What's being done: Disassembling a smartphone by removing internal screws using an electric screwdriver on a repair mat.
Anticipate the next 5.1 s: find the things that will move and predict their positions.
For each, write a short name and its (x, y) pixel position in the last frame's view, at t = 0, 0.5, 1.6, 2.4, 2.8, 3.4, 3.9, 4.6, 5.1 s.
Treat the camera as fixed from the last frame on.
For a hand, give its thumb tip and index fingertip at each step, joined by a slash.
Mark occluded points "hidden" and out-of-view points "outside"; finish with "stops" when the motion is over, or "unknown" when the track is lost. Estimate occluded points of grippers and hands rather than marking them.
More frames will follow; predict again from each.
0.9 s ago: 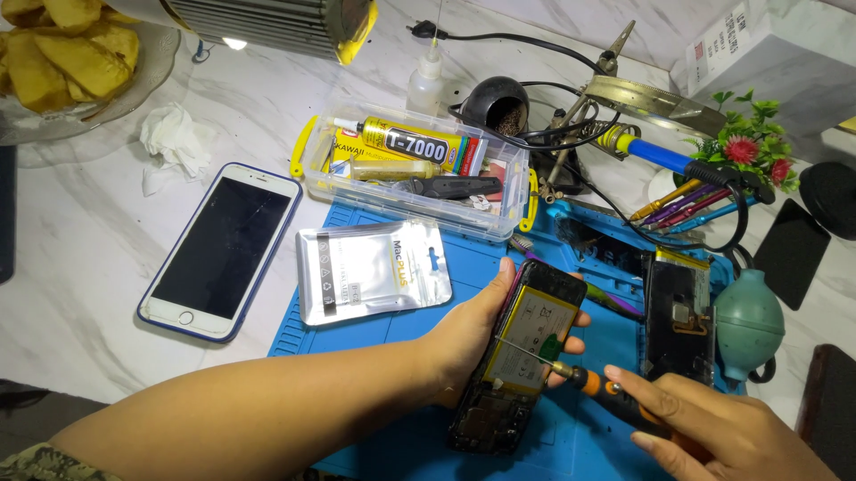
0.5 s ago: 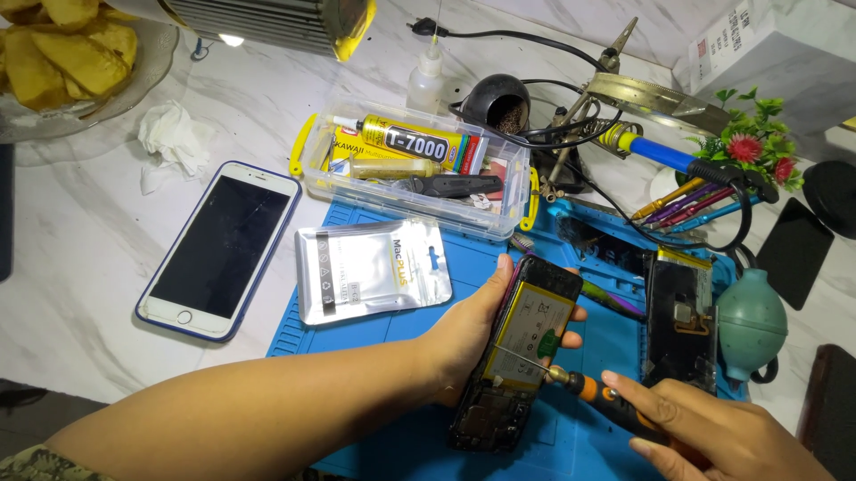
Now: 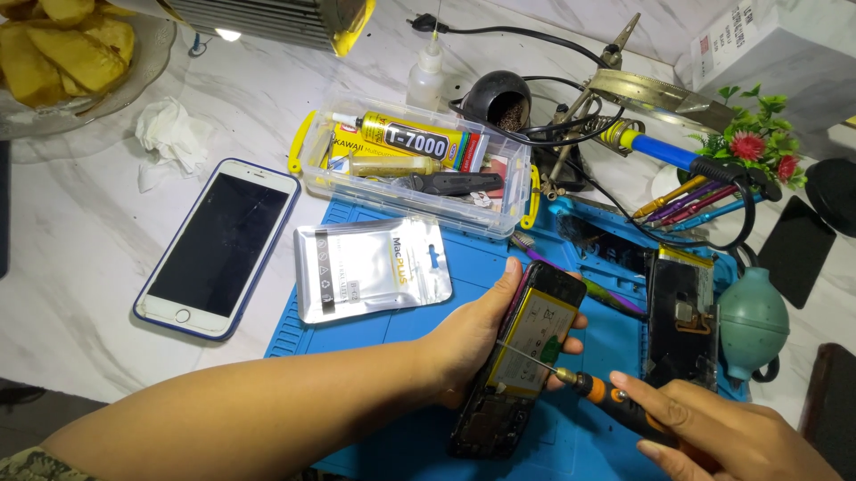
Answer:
opened smartphone with exposed battery: (519, 358) (517, 358) (516, 358) (518, 359) (519, 356) (537, 364) (530, 370) stops
orange and black electric screwdriver: (631, 412) (632, 413) (631, 416) (631, 416) (632, 417) (838, 383) outside outside (831, 371)
gray gooseneck desk lamp: (254, 17) (254, 17) (254, 17) (254, 17) (254, 17) (254, 17) (254, 17) (254, 17) outside
left hand: (511, 256)/(584, 294) (509, 254)/(581, 288) (511, 255)/(581, 285) (512, 256)/(583, 290) (510, 254)/(583, 283) (521, 305)/(555, 276) (484, 261)/(501, 221) (331, 77)/outside (294, 8)/outside
right hand: (647, 452)/(612, 365) (653, 458)/(614, 364) (652, 455)/(614, 368) (653, 456)/(613, 369) (654, 456)/(615, 370) (800, 408)/(761, 396) outside/(825, 376) (836, 393)/(808, 355) (811, 395)/(795, 325)

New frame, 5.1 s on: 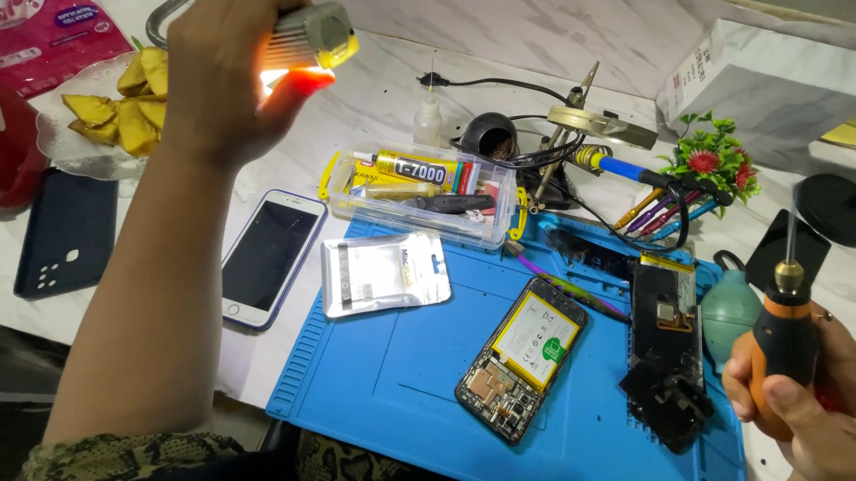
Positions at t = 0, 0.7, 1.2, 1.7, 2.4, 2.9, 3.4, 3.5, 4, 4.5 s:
opened smartphone with exposed battery: (522, 359) (522, 359) (522, 359) (525, 365) (512, 318) (513, 318) (517, 336) stops
orange and black electric screwdriver: (785, 347) (766, 345) (619, 337) (602, 328) (652, 335) (633, 342) (633, 339) (635, 341) (624, 348) (616, 352)
left hand: (321, 75)/(296, 7) (330, 102)/(287, 2) (513, 337)/(513, 281) (516, 318)/(523, 294) (458, 237)/(534, 257) (487, 257)/(557, 295) (497, 272)/(562, 316) (498, 272)/(561, 316) (495, 270)/(560, 302) (493, 269)/(557, 306)
right hand: (765, 367)/(756, 311) (750, 365)/(736, 293) (630, 367)/(613, 297) (605, 344)/(596, 286) (650, 359)/(639, 295) (632, 366)/(622, 305) (636, 368)/(629, 309) (637, 368)/(630, 310) (630, 377)/(617, 313) (625, 381)/(611, 317)

